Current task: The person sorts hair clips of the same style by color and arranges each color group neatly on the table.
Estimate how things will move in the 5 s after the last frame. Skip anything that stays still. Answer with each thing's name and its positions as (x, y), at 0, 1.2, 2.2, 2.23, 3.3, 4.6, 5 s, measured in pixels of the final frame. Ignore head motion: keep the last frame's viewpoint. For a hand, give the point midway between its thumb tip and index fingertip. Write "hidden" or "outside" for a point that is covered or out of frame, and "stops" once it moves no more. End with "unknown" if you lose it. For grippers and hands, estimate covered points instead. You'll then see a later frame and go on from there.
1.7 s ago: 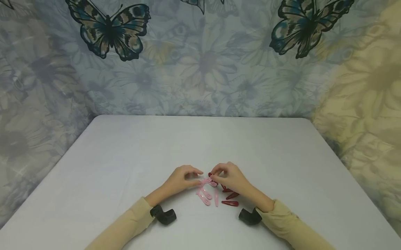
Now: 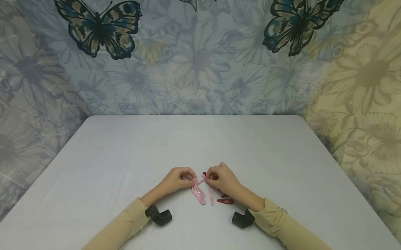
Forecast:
pink snap hair clip: (200, 192) (191, 178) (145, 145) (144, 145) (138, 139) stops
pink snap hair clip: (202, 181) (203, 180) (203, 182) (203, 182) (202, 181) (197, 175) (196, 170)
left hand: (201, 183) (197, 177) (150, 142) (149, 142) (143, 138) stops
right hand: (212, 182) (210, 175) (209, 180) (209, 180) (209, 178) (204, 171) (203, 167)

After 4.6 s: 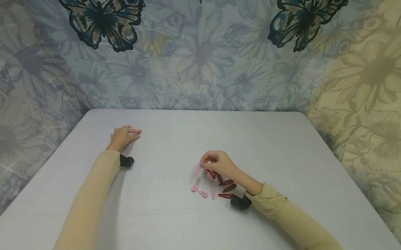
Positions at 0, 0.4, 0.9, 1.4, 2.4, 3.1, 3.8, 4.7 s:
pink snap hair clip: (199, 170) (198, 166) (195, 153) (178, 144) (155, 136) (148, 138) stops
right hand: (207, 166) (206, 162) (198, 151) (183, 142) (162, 132) (155, 135) (154, 133) (152, 132)

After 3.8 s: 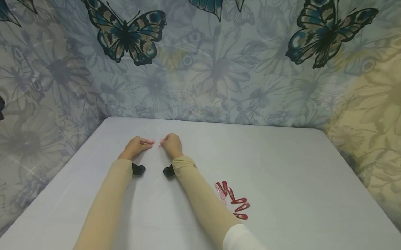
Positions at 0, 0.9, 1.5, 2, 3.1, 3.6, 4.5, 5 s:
pink snap hair clip: (221, 192) (221, 192) (221, 192) (221, 192) (221, 192) (219, 192) (217, 193) (218, 183)
right hand: (168, 143) (165, 141) (175, 133) (188, 146) (221, 190) (221, 192) (222, 196) (222, 187)

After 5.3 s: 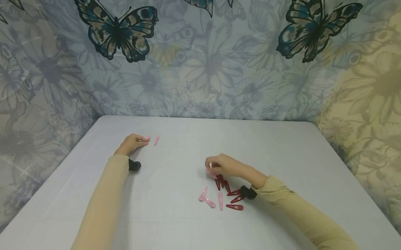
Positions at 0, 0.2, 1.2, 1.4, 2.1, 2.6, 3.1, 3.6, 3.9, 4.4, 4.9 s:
pink snap hair clip: (211, 173) (209, 170) (194, 153) (189, 150) (175, 144) (169, 141) (165, 140) stops
right hand: (214, 172) (211, 169) (199, 152) (195, 149) (180, 144) (175, 140) (171, 140) (170, 139) (169, 138) (167, 137) (171, 127)

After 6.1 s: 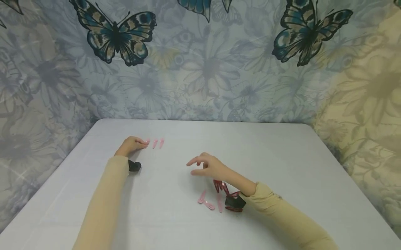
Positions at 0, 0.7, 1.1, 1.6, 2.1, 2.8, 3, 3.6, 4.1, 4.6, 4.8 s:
pink snap hair clip: (202, 197) (201, 198) (201, 196) (199, 189) (200, 186) (197, 160) (194, 156) (177, 146) (169, 145) (167, 142) (168, 142)
right hand: (194, 171) (202, 197) (205, 197) (204, 193) (208, 189) (201, 159) (198, 153) (183, 144) (176, 143) stops

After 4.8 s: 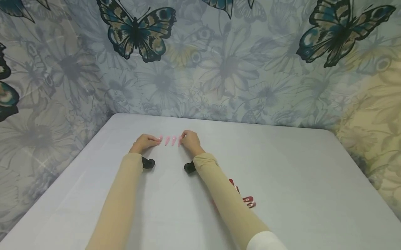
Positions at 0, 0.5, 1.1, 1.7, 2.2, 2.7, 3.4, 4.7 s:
right hand: (187, 141) (186, 141) (188, 142) (187, 141) (188, 141) (184, 140) (203, 157) (223, 212)

